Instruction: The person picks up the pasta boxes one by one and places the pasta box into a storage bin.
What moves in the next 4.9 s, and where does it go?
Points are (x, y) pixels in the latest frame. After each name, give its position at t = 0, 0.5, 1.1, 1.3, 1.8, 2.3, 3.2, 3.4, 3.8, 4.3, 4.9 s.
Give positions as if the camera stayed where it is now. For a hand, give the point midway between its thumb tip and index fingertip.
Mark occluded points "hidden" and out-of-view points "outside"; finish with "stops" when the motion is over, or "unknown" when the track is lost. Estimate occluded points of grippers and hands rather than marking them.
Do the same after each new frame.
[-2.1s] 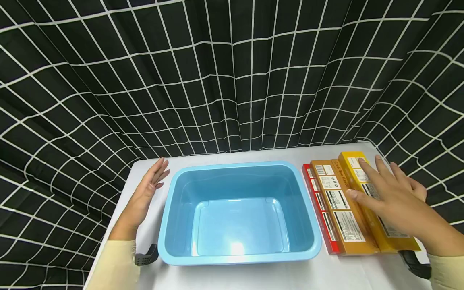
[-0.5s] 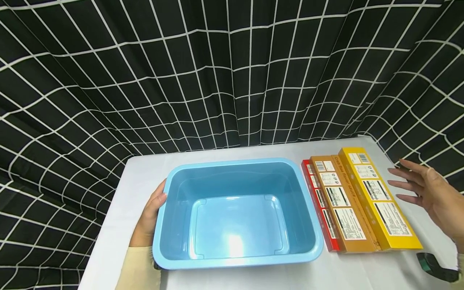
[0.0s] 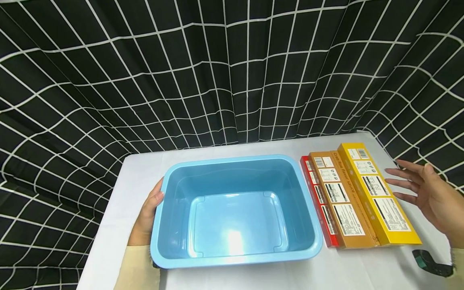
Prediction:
yellow pasta box: (378, 193) (378, 193) (378, 193) (378, 193) (376, 192) (373, 191) (366, 188) (363, 188) (361, 187) (357, 182) (354, 180)

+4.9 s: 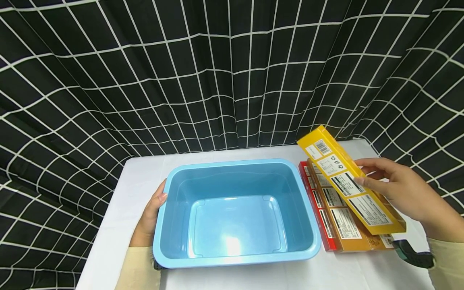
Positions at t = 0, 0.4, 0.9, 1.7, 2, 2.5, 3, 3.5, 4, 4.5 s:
yellow pasta box: (350, 183) (345, 180) (339, 178) (328, 177) (323, 176) (314, 174) (306, 171) (289, 170) (270, 175) (249, 176)
right hand: (360, 171) (356, 169) (348, 166) (336, 166) (331, 165) (322, 162) (315, 159) (296, 159) (277, 163) (256, 166)

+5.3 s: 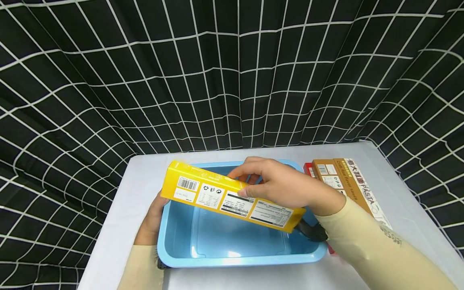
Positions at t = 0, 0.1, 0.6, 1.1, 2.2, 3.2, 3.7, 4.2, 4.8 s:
yellow pasta box: (233, 198) (232, 201) (232, 215) (233, 224) (237, 238) (238, 234) (240, 237) (240, 237) (243, 238)
right hand: (236, 188) (235, 191) (233, 206) (236, 214) (238, 230) (236, 225) (239, 228) stops

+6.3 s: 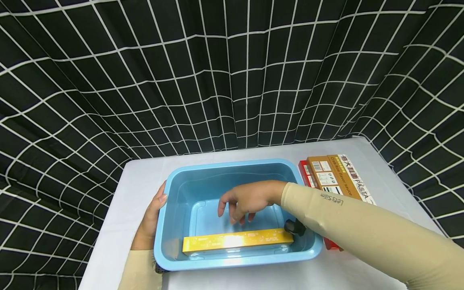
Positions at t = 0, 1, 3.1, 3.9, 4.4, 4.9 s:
right hand: (231, 221) (221, 201) (263, 160) (293, 158) (310, 158) (319, 164)

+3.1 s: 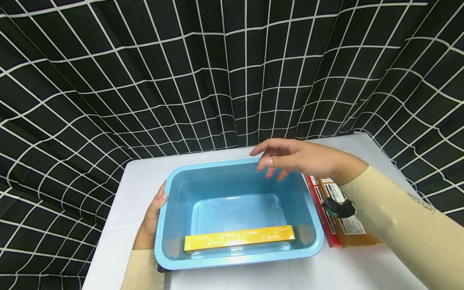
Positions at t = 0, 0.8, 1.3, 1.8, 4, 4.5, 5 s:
right hand: (262, 158) (294, 155) (310, 155) (320, 161) (363, 167) (372, 169) (375, 176)

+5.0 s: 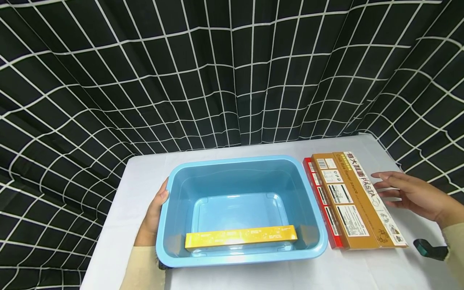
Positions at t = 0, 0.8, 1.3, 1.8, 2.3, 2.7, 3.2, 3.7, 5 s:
brown and white pasta box: (369, 198) (369, 199) (370, 198) (371, 197) (372, 194) (371, 190) (370, 186) (365, 186) (351, 181)
right hand: (380, 178) (372, 186) (371, 188) (371, 186) (375, 182) (376, 176) (374, 172) (369, 171) (354, 167)

